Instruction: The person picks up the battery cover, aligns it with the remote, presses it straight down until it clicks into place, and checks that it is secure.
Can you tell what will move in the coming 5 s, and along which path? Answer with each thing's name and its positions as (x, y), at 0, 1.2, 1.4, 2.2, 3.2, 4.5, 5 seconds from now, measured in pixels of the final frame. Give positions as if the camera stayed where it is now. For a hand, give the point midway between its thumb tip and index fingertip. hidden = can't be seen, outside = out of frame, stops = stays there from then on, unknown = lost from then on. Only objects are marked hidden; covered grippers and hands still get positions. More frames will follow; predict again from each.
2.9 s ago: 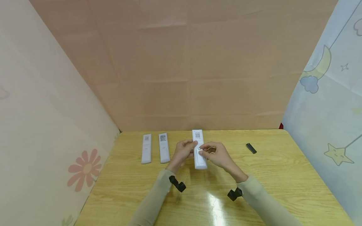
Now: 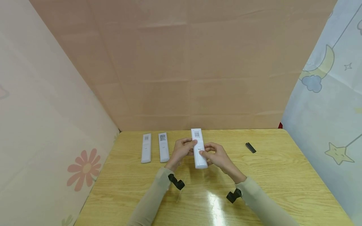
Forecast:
white remote control: (199, 148) (195, 145) (195, 145) (190, 142) (186, 142) (183, 145) (182, 145)
white battery cover: (200, 157) (196, 153) (196, 153) (191, 150) (187, 149) (184, 151) (183, 152)
left hand: (199, 141) (194, 139) (193, 138) (188, 136) (184, 138) (181, 143) (181, 145)
right hand: (204, 151) (203, 153) (202, 153) (199, 150) (195, 151) (190, 153) (189, 154)

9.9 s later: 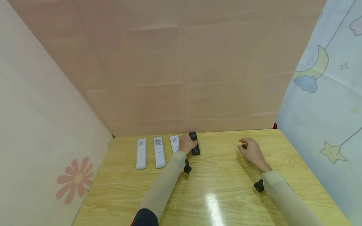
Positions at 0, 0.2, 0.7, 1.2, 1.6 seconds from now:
right hand: (243, 144) (243, 145) (247, 147) stops

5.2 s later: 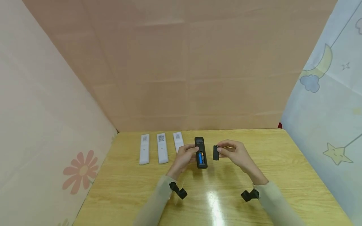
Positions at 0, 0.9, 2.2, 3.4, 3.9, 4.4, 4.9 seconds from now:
black battery cover: (216, 153) (209, 156) (207, 160) (208, 160) (208, 159) stops
left hand: (200, 147) (205, 149) (206, 149) (207, 148) stops
right hand: (221, 149) (214, 153) (212, 155) (211, 154) stops

